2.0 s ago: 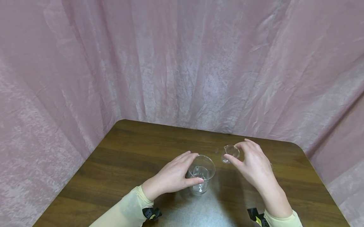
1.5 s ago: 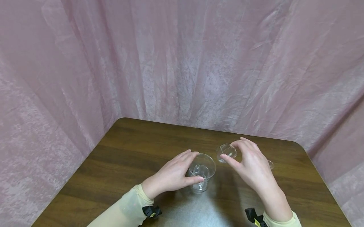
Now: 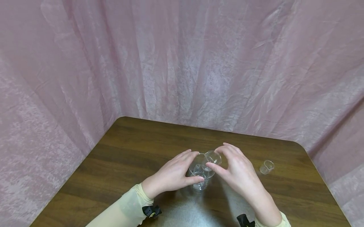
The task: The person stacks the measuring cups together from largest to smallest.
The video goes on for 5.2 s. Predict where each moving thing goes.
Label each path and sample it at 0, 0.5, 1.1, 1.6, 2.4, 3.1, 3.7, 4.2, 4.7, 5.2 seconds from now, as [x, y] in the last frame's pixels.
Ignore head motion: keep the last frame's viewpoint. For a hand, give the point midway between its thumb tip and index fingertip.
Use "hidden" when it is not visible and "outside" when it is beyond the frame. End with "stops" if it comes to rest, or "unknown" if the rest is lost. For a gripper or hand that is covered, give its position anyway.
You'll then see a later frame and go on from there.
medium clear glass measuring cup: [212, 160] [210, 162] [207, 163] [206, 164] [205, 166] [203, 169] [202, 171] stops
right hand: [209, 158] [207, 160] [205, 161] [204, 161] [203, 163] [201, 166] [201, 170] [201, 172] stops

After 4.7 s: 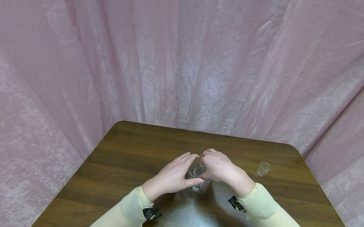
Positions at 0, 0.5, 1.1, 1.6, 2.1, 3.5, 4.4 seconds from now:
right hand: [200, 174] [199, 174] [200, 176] [200, 176] [199, 173] [205, 165] [214, 157]

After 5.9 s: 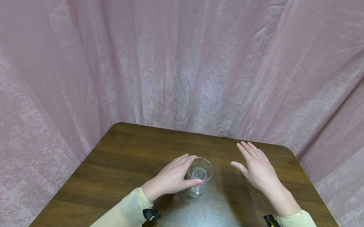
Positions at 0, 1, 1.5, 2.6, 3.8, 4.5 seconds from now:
right hand: [232, 153] [242, 154] [246, 154] [256, 155] [260, 159] [259, 162]

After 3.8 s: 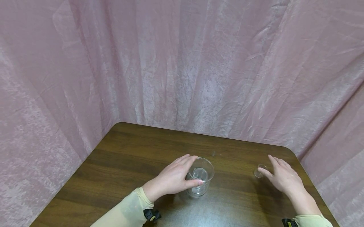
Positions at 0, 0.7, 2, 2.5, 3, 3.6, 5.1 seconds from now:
right hand: [262, 160] [260, 163] [257, 166] [259, 168] [259, 169] [259, 168] [253, 164]

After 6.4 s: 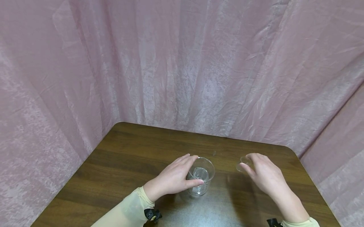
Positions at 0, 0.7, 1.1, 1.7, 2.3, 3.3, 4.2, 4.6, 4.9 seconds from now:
smallest clear glass measuring cup: [243, 164] [238, 163] [235, 162] [231, 160] [226, 158] [217, 156] [204, 164] stops
right hand: [240, 161] [235, 160] [233, 159] [229, 157] [225, 156] [214, 154] [202, 162] stops

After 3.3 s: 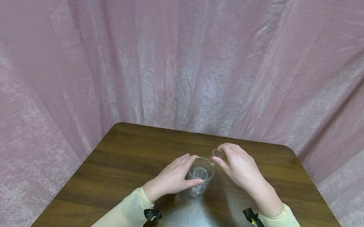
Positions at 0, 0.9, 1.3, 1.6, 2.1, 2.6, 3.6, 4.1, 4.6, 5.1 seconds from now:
smallest clear glass measuring cup: [216, 156] [203, 163] [203, 164] [203, 165] [201, 166] [201, 167] [201, 171] stops
right hand: [214, 154] [201, 161] [200, 162] [200, 163] [200, 165] [199, 167] [199, 171] [199, 172] stops

